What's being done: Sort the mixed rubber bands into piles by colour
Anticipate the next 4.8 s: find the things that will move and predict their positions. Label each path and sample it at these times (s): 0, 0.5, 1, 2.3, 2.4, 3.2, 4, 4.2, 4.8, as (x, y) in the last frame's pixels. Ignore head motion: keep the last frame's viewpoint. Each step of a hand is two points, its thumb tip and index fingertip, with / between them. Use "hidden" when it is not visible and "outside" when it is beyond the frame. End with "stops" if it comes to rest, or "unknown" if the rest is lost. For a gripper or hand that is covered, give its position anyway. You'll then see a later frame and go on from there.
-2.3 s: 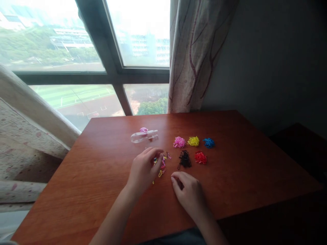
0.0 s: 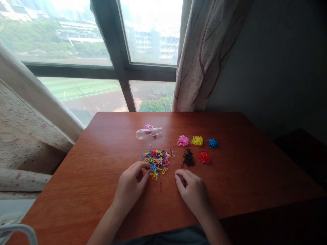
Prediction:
blue rubber band: hidden hidden (151, 166) (214, 139) (214, 139) hidden hidden hidden hidden
yellow rubber band: (164, 170) (164, 170) (164, 170) (164, 170) (164, 170) (164, 170) (164, 171) (163, 171) (180, 162)
left hand: (148, 171)/(150, 170) (148, 171)/(151, 172) (149, 169)/(152, 170) (213, 140)/(215, 139) (212, 140)/(216, 139) (150, 166)/(153, 167) (144, 177)/(148, 176) stops
right hand: (179, 176)/(175, 177) (179, 176)/(175, 177) (179, 176)/(175, 178) (181, 178)/(177, 180) (181, 179)/(177, 181) (177, 179)/(173, 180) (168, 174)/(164, 174) (169, 172)/(164, 169) (185, 163)/(182, 163)

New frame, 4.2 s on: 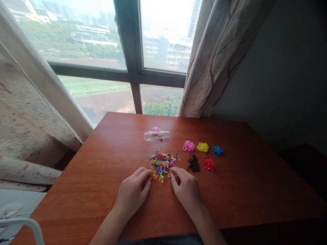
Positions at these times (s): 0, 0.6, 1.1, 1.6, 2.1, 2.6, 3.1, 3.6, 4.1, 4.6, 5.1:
yellow rubber band: (169, 174) (187, 166) (205, 145) hidden hidden hidden hidden hidden hidden hidden hidden
red rubber band: hidden hidden hidden hidden hidden hidden (156, 179) (158, 180) (214, 160) hidden hidden
left hand: (150, 178)/(154, 176) (150, 177)/(154, 176) (151, 178)/(154, 176) (151, 178)/(154, 176) (150, 178)/(154, 176) (152, 179)/(153, 180) (153, 181)/(154, 182) (158, 180)/(160, 182) (212, 161)/(212, 162) (187, 165)/(189, 166) (153, 176)/(154, 178)
right hand: (175, 175)/(170, 171) (192, 167)/(188, 167) (209, 144)/(208, 145) (191, 169)/(188, 168) (180, 182)/(176, 183) (180, 183)/(176, 185) (180, 183)/(175, 185) (180, 183)/(176, 185) (183, 189)/(177, 185) (182, 184)/(178, 187) (178, 183)/(174, 185)

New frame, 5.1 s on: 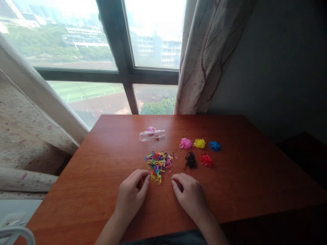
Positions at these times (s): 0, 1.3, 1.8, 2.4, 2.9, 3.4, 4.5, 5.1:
red rubber band: (163, 181) (209, 160) hidden hidden hidden hidden hidden hidden
yellow rubber band: hidden hidden hidden (151, 175) (152, 176) (152, 177) (154, 179) (200, 141)
left hand: (149, 177)/(151, 179) (151, 180)/(154, 180) (152, 179)/(154, 180) (146, 176)/(148, 175) (149, 178)/(153, 174) (150, 179)/(154, 176) (150, 181)/(151, 184) (198, 140)/(197, 141)
right hand: (176, 182)/(172, 184) (212, 161)/(211, 162) (202, 168)/(201, 168) (176, 179)/(173, 182) stops

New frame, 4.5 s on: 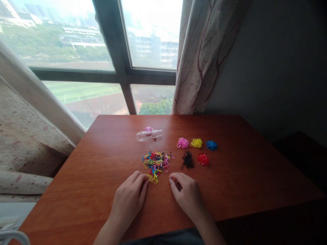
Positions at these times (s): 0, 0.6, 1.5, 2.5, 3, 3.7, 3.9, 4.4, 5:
yellow rubber band: (151, 179) (197, 140) hidden hidden hidden hidden hidden hidden hidden
yellow rubber band: hidden hidden (157, 180) (153, 183) (153, 184) (194, 150) (199, 142) hidden hidden
left hand: (147, 181)/(148, 184) (194, 139)/(194, 141) (151, 169)/(152, 171) (148, 182)/(150, 183) stops
right hand: (173, 181)/(169, 182) (173, 179)/(169, 180) (173, 181)/(169, 183) (159, 185)/(157, 188) (158, 185)/(154, 186) (196, 149)/(196, 151) (202, 137)/(202, 142) (203, 142)/(203, 144) (175, 176)/(173, 180)

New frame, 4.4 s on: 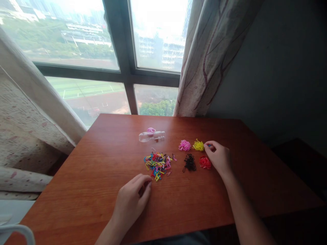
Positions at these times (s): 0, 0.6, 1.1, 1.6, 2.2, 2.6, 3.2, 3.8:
red rubber band: (169, 174) (169, 174) (169, 174) (169, 172) (168, 173) (170, 176) (207, 162) hidden
right hand: (205, 145)/(205, 147) (177, 178)/(174, 182) (176, 177)/(171, 176) (174, 175)/(170, 173) (174, 176)/(169, 174) (176, 177)/(173, 182) (211, 163)/(210, 164) (182, 179)/(178, 181)

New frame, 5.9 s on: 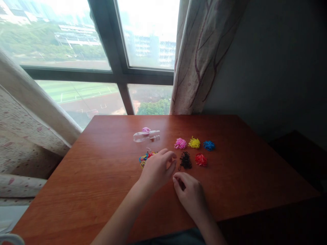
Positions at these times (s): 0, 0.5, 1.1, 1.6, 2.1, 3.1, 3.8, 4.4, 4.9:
yellow rubber band: (145, 177) (145, 177) (147, 180) (149, 180) (158, 188) (197, 140) hidden hidden hidden
left hand: (174, 160)/(177, 160) (140, 177)/(142, 175) (142, 180)/(143, 181) (143, 183)/(143, 185) (152, 190)/(154, 193) (196, 141)/(194, 138) (144, 178)/(147, 179) (147, 181)/(150, 181) (147, 180)/(150, 181)
right hand: (177, 179)/(174, 183) (176, 179)/(173, 181) (177, 179)/(174, 181) (176, 179)/(173, 182) (170, 186)/(167, 187) (172, 182)/(169, 185) (177, 184)/(169, 183) (163, 173)/(160, 172) (164, 173)/(161, 176)

